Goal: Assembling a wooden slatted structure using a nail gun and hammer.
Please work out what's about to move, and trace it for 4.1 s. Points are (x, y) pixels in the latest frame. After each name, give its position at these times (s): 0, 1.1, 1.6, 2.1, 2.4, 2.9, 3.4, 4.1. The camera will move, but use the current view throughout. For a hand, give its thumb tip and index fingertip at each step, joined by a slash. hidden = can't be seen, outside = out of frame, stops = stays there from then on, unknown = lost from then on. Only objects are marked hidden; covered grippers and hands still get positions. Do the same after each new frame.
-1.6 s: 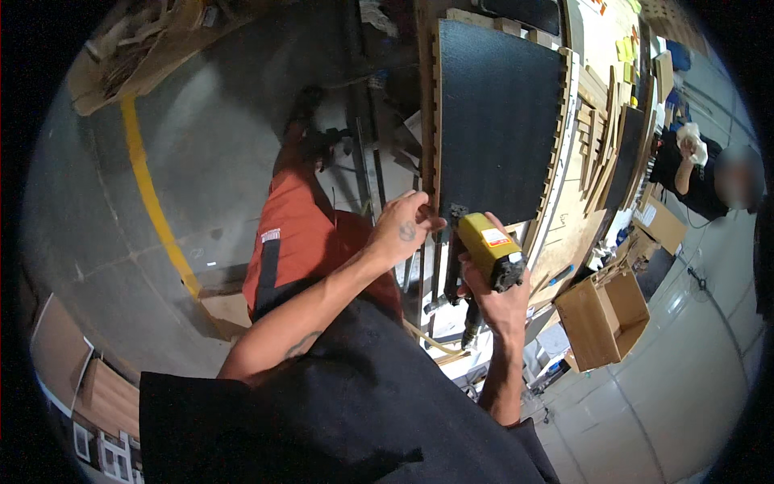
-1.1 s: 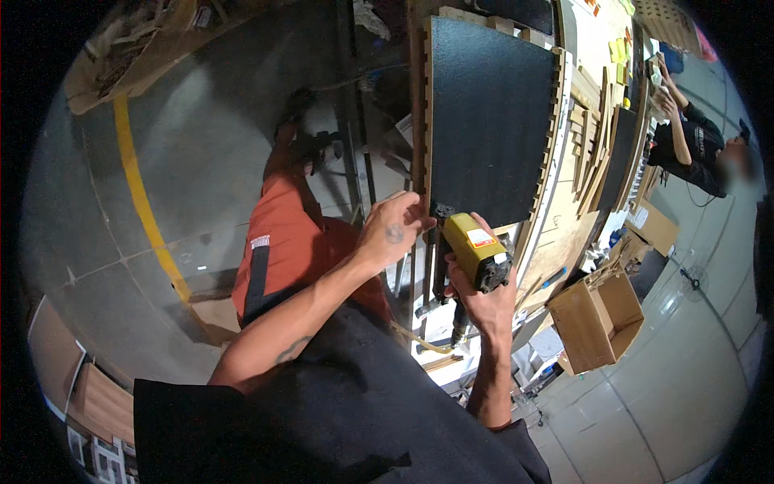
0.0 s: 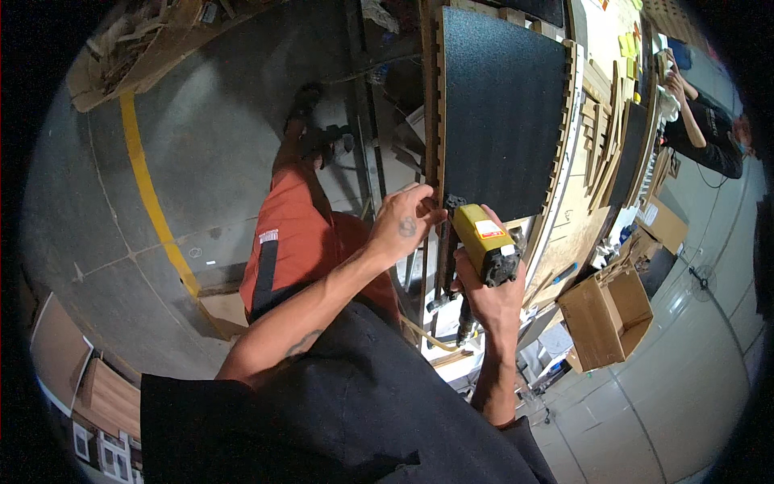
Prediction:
yellow pneumatic nail gun: (481, 246) (477, 274) (473, 277) (468, 279) (487, 307) (493, 294) (486, 302) (486, 302)
wooden slatted panel with black backing: (502, 115) (495, 126) (500, 127) (499, 133) (493, 120) (493, 120) (475, 119) (487, 121)
left hand: (444, 215)/(434, 205) (427, 238)/(435, 234) (429, 230)/(435, 224) (426, 231)/(428, 226) (404, 218)/(409, 214) (425, 128)/(414, 134) outside/(400, 12) outside/(412, 10)
right hand: (462, 261)/(482, 214) (459, 291)/(481, 246) (457, 291)/(478, 247) (452, 294)/(478, 247) (470, 312)/(492, 288) (493, 286)/(508, 301) (433, 228)/(403, 230) (444, 242)/(411, 236)

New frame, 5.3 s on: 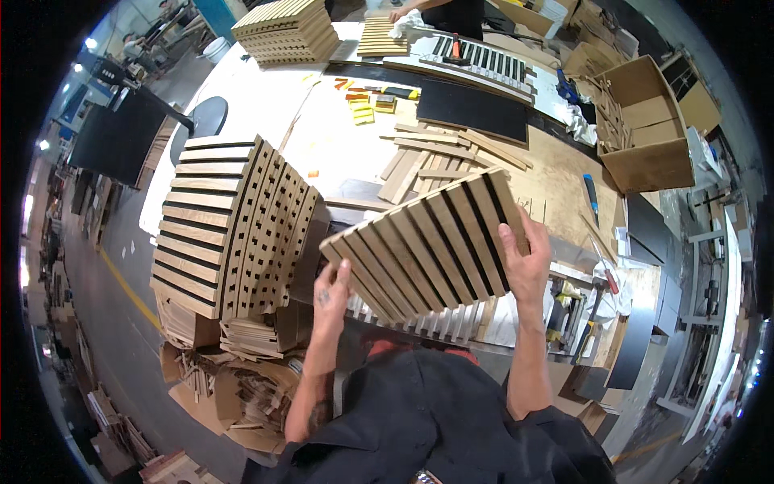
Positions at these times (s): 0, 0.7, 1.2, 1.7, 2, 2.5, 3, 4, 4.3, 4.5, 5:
wooden slatted panel with black backing: (426, 248) (444, 255) (454, 261) (486, 277) (484, 265) (470, 268) (437, 268) (473, 269) (464, 268) (469, 265) (473, 265)
claw hammer with orange handle: (522, 308) (522, 308) (522, 308) (525, 300) (529, 296) (588, 295) (476, 274) (580, 331) (502, 332) (451, 331) (451, 323)
left hand: (346, 260)/(348, 258) (394, 289)/(423, 301) (400, 250)/(418, 226) (478, 281)/(538, 272) (473, 272)/(538, 268) (401, 249)/(419, 235) (401, 259)/(410, 243) (396, 252)/(404, 238) (395, 243)/(401, 234) stops
right hand: (507, 226)/(518, 209) (452, 235)/(452, 206) (492, 270)/(500, 244) (524, 305)/(534, 294) (522, 302)/(527, 297) (559, 303)/(573, 283) (494, 296)/(485, 272) (569, 311)/(562, 319) (486, 334)/(499, 299) (445, 340)/(440, 308) (449, 320)/(453, 288)

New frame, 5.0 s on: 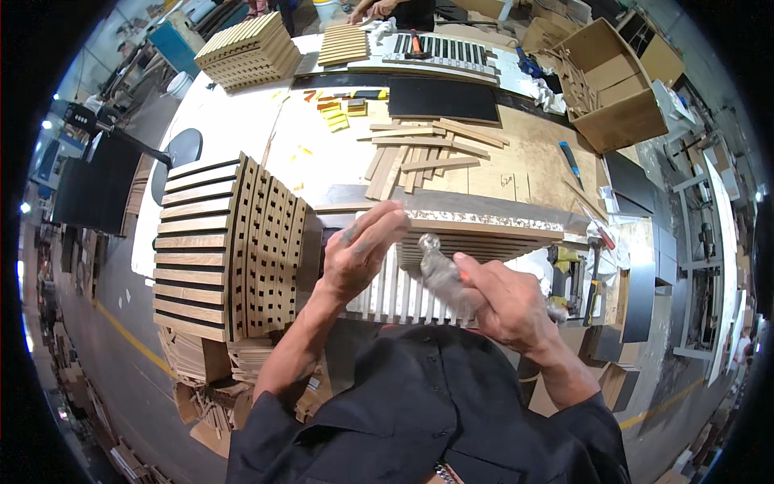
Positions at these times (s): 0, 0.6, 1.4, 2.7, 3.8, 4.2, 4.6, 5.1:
wooden slatted panel with black backing: (472, 238) (433, 246) (439, 246) (441, 254) (444, 262) (438, 262) (437, 263) (443, 262)
claw hammer with orange handle: (466, 288) (465, 231) (614, 249) hidden (495, 271) (540, 294) (520, 314) (517, 242)
left hand: (396, 231)/(402, 216) (401, 246)/(366, 215) (405, 249)/(427, 227) (487, 195)/(502, 179) (416, 242)/(398, 230) (388, 260)/(382, 253) (400, 232)/(392, 223) (411, 202)/(400, 201)
right hand: (461, 292)/(459, 259) (454, 252)/(461, 247) (593, 232)/(589, 226) (499, 266)/(512, 242) (485, 256)/(489, 267) (541, 267)/(533, 266) (526, 306)/(512, 302) (520, 231)/(510, 238)

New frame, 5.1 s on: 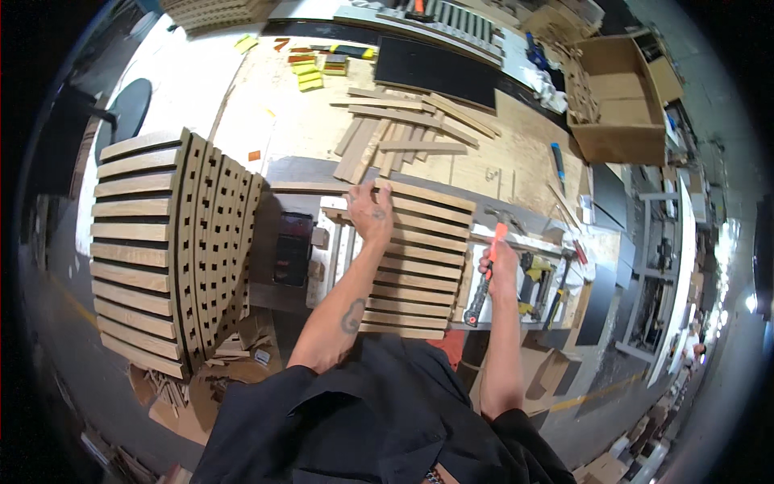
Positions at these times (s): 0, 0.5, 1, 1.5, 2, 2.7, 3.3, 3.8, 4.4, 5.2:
claw hammer with orange handle: (496, 248) (498, 239) (439, 170) (413, 155) (476, 198) (493, 241) (503, 256) (485, 276) (490, 273) (489, 285)
left hand: (387, 189)/(373, 185) (389, 189)/(379, 179) (391, 188)/(364, 173) (393, 188)/(365, 172) (395, 190)/(387, 180) (392, 189)/(379, 183) (378, 199)/(366, 191) (378, 217)/(374, 204) (377, 216)/(373, 205) (382, 243)/(368, 221)
right hand: (501, 237)/(488, 241) (502, 232)/(491, 235) (443, 171)/(444, 174) (415, 155)/(414, 159) (476, 198)/(469, 201) (496, 237)/(492, 236) (504, 249)/(500, 248) (482, 268)/(479, 269) (488, 263)/(484, 265) (489, 280)/(484, 282)

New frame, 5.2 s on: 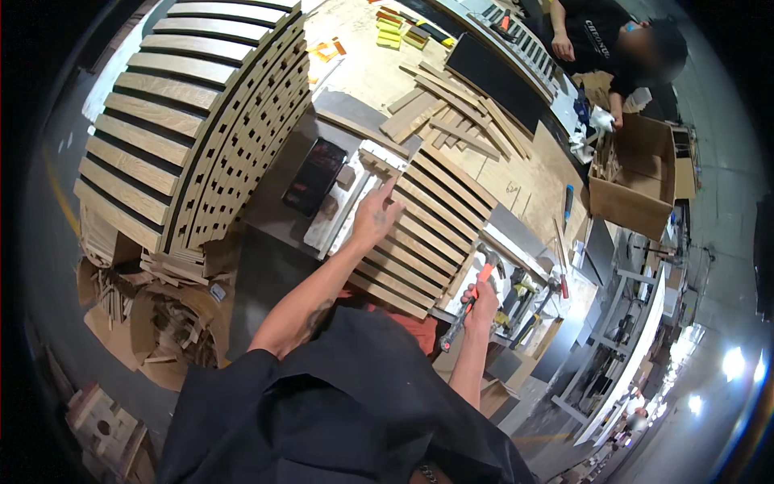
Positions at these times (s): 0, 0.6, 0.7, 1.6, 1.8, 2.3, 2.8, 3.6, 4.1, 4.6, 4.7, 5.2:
claw hammer with orange handle: (480, 283) (481, 280) (477, 275) (469, 287) (470, 287) (472, 298) (464, 302) (462, 311) (455, 312) (444, 307) stops
left hand: (400, 206)/(393, 182) (398, 202)/(394, 181) (397, 203)/(391, 180) (390, 207)/(384, 192) (391, 209)/(385, 193) (387, 222)/(376, 208) (382, 218)/(376, 207) (368, 236)/(358, 221) (368, 228)/(362, 222) stops
right hand: (482, 278)/(477, 279) (479, 273)/(474, 275) (477, 272)/(473, 274) (468, 284)/(464, 286) (468, 284)/(465, 283) (472, 294)/(469, 294) (465, 296)/(460, 298) (463, 305)/(457, 309) (447, 311)/(442, 313) (441, 303)/(435, 305) stops

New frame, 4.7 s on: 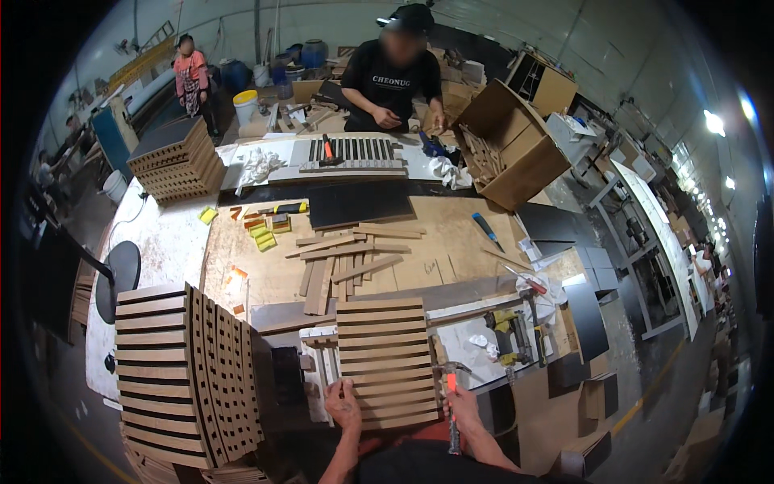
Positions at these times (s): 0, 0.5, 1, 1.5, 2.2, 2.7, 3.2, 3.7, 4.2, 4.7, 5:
claw hammer with orange handle: (452, 391) (453, 389) (454, 390) (450, 391) (451, 393) (451, 390) (452, 394) (457, 390) (463, 390) (466, 403) (465, 397)
left hand: (347, 384)/(342, 380) (347, 385)/(345, 383) (352, 387)/(347, 383) (353, 388)/(341, 382) (353, 390)/(342, 384) (357, 390)/(343, 379) (358, 393)/(343, 383) (360, 390)/(348, 379) (360, 391)/(343, 381) (367, 421)/(347, 408) (369, 420)/(347, 405)
right hand: (447, 391)/(444, 395) (450, 395)/(447, 396) (450, 391)/(448, 396) (445, 391)/(442, 395) (444, 392)/(441, 397) (444, 391)/(442, 394) (446, 394)/(443, 396) (455, 391)/(452, 391) (462, 391)/(460, 391) (464, 402)/(459, 402) (459, 392)/(460, 396)

